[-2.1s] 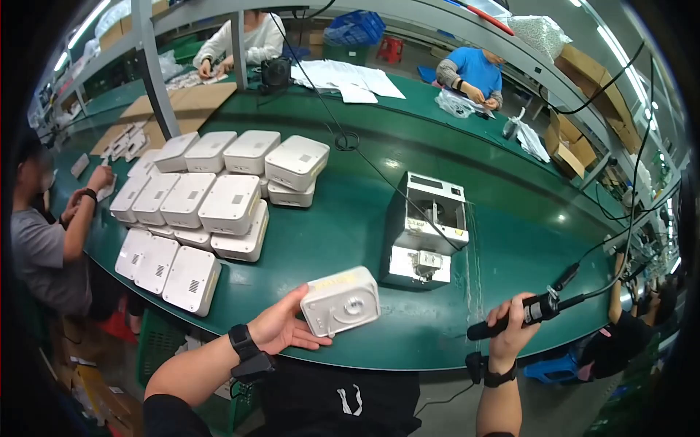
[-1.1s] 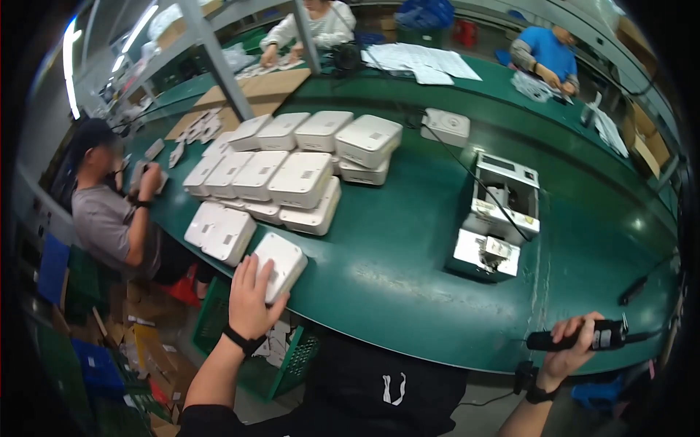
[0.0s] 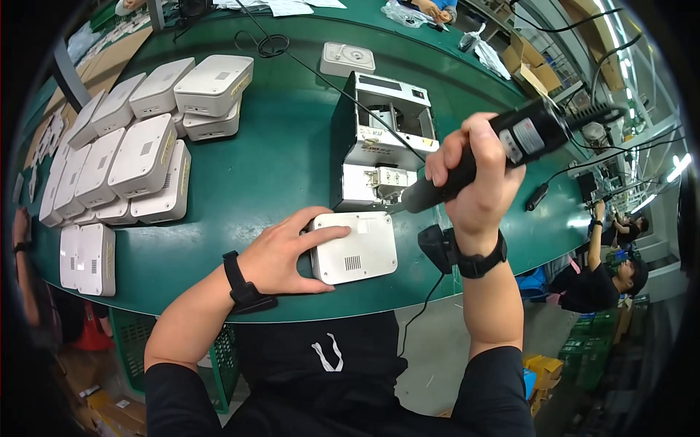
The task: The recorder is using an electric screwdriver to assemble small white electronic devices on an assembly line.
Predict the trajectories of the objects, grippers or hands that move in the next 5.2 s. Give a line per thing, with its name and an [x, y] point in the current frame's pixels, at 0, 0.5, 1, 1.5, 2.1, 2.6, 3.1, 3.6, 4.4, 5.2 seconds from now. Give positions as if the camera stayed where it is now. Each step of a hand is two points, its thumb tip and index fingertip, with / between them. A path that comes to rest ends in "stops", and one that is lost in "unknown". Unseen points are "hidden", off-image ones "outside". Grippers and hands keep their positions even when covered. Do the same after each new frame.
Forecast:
black electric screwdriver: [487, 156] [481, 176] [502, 164] [466, 157] [462, 169] [486, 164] [461, 174] [488, 174] [506, 195] [489, 235]
white electronic device: [354, 247] [354, 247] [354, 247] [353, 247] [356, 247] [383, 245] [381, 245] [363, 247] [351, 242] [352, 244]
right hand: [478, 121]/[465, 126] [474, 154]/[465, 156] [514, 130]/[497, 131] [456, 127]/[442, 129] [448, 135]/[437, 139] [485, 132]/[467, 127] [435, 153]/[427, 158] [482, 143]/[467, 139] [518, 161]/[496, 157] [499, 217]/[485, 206]

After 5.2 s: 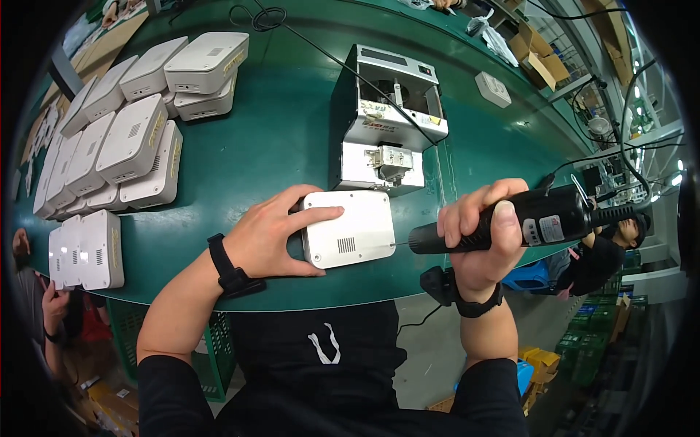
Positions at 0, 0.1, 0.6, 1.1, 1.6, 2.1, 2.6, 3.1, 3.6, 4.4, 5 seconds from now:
black electric screwdriver: [501, 223] [502, 222] [522, 176] [497, 222] [469, 257] [517, 154] [465, 255] [405, 282] [447, 250] [494, 211] [494, 211]
white electronic device: [349, 228] [349, 227] [344, 229] [331, 228] [330, 229] [334, 233] [326, 228] [321, 235] [330, 247] [297, 102] [406, 25]
white electronic device: [102, 250] [102, 250] [102, 250] [102, 250] [102, 250] [102, 250] [102, 250] [102, 250] [102, 250] [102, 250] [134, 258]
left hand: [317, 267]/[343, 211] [317, 269]/[342, 213] [317, 269]/[342, 213] [319, 268]/[340, 210] [321, 269]/[341, 211] [321, 269]/[342, 213] [323, 268]/[342, 211] [325, 270]/[344, 213] [327, 271]/[342, 212] [239, 123]/[261, 132] [167, 271]/[133, 241]
right hand: [512, 204]/[497, 191] [505, 206]/[491, 194] [525, 140]/[510, 130] [527, 194]/[493, 176] [469, 256]/[455, 222] [529, 115]/[508, 113] [503, 249]/[467, 192] [367, 300]/[388, 231] [398, 266]/[409, 210] [493, 191]/[495, 189] [488, 195]/[493, 190]

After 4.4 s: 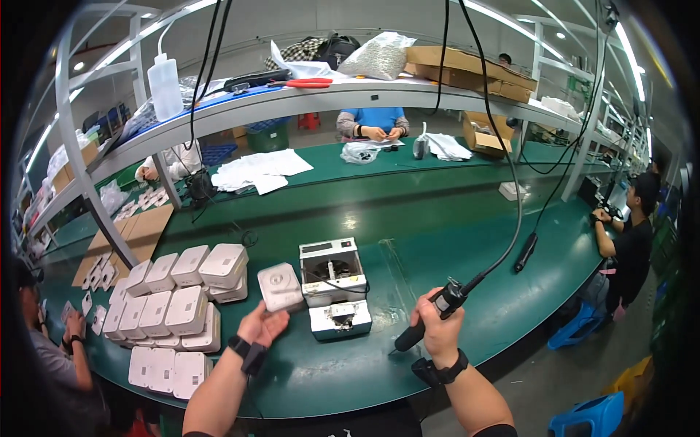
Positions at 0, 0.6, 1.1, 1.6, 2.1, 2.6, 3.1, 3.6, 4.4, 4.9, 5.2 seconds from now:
black electric screwdriver: [431, 316] [431, 316] [436, 313] [429, 293] [363, 273] [380, 295] [380, 291] [355, 290] [359, 291] [343, 300] [308, 307]
white electronic device: [280, 287] [306, 234] stops
white electronic device: [191, 375] [192, 370] [287, 383] [341, 355] [333, 359] stops
left hand: [260, 300]/[277, 304] [217, 388]/[193, 364] [284, 411]/[292, 390] [331, 389]/[338, 349] [323, 388]/[331, 352] [323, 387]/[331, 350] [324, 387]/[331, 351] [325, 388]/[330, 350] [325, 388]/[332, 350] [327, 389]/[338, 354] [327, 389]/[339, 354]
right hand: [423, 302]/[426, 300] [420, 307]/[424, 302] [424, 299]/[426, 298] [427, 267]/[423, 271] [353, 251]/[353, 255] [373, 277]/[373, 279] [372, 269]/[372, 271] [346, 267]/[344, 267] [355, 266]/[352, 271] [337, 276]/[334, 275] [297, 297]/[302, 290]

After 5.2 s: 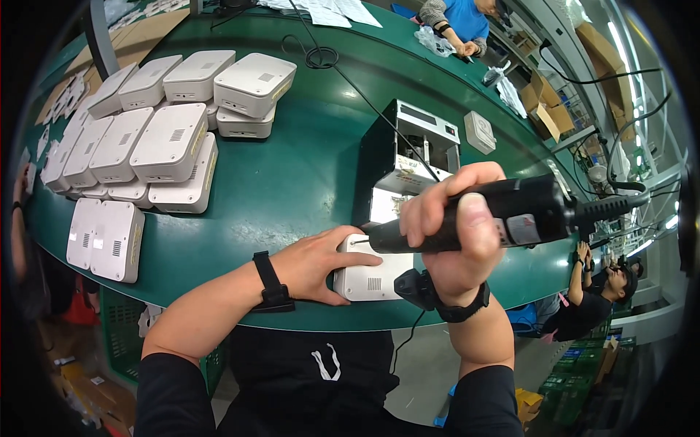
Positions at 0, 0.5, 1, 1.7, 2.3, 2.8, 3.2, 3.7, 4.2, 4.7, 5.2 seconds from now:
black electric screwdriver: [472, 219] [454, 220] [511, 188] [503, 276] [527, 237] [507, 276] [485, 293] [504, 265] [501, 244] [442, 313] [448, 297]
white electronic device: [375, 268] [370, 269] [384, 269] [394, 268] [389, 267] [374, 263] [374, 266] [379, 267] [372, 266] [361, 266] [364, 271]
right hand: [472, 199]/[454, 183] [440, 195]/[433, 185] [520, 158]/[505, 157] [517, 260]/[504, 250] [546, 212]/[526, 201] [533, 258]/[510, 240] [497, 288]/[481, 267] [511, 254]/[493, 236] [526, 220]/[499, 208] [440, 328]/[438, 278] [439, 300]/[436, 265]

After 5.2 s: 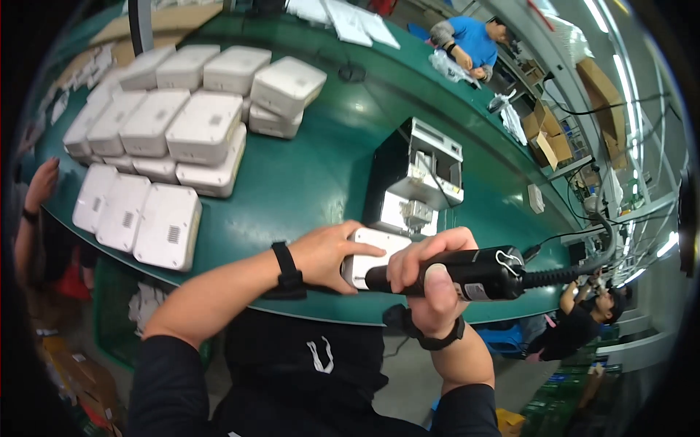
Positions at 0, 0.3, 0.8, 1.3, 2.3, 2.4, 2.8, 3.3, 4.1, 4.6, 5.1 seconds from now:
black electric screwdriver: [448, 275] [516, 283] [480, 284] [493, 294] [506, 203] [499, 198] [500, 231] [488, 236] [487, 219] [474, 221] [495, 204]
white electronic device: [376, 258] [371, 269] [362, 130] [443, 122] stops
white electronic device: [167, 226] [167, 226] [167, 226] [191, 229] [406, 265] [399, 262] [397, 257] [397, 258] [394, 259] stops
left hand: [352, 290]/[381, 253] [317, 282]/[325, 245] [320, 140]/[326, 148] [201, 258]/[185, 218] [344, 302]/[377, 258] [343, 299]/[375, 255] [341, 298]/[375, 253] [343, 298]/[373, 255] [344, 299]/[376, 255] [343, 298]/[376, 255] [344, 297]/[379, 262]
right hand: [442, 273]/[439, 252] [531, 270]/[521, 261] [479, 269]/[482, 267] [502, 282]/[498, 278] [516, 178]/[504, 180] [506, 173]/[494, 176] [506, 208]/[495, 207] [491, 216]/[480, 216] [491, 198]/[478, 193] [478, 204]/[466, 198] [503, 180]/[490, 175]

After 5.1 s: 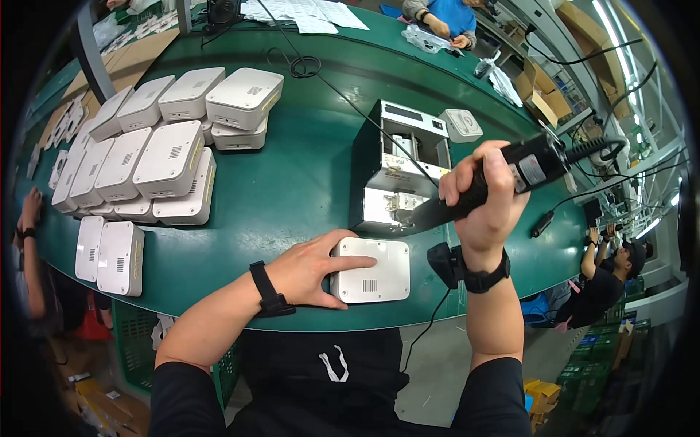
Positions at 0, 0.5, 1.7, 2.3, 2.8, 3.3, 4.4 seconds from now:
black electric screwdriver: [490, 184] [438, 204] [504, 249] [489, 264] [495, 188] [467, 275] [468, 272]
white electronic device: [371, 270] [368, 270] [363, 256] stops
left hand: [343, 304]/[373, 262] [342, 303]/[376, 263] [334, 288]/[366, 248] unknown
right hand: [495, 153]/[479, 148] [412, 186]/[407, 175] [512, 225]/[498, 216] [495, 249]/[482, 238] [507, 160]/[488, 157] [479, 267]/[463, 247] [499, 260]/[469, 231]

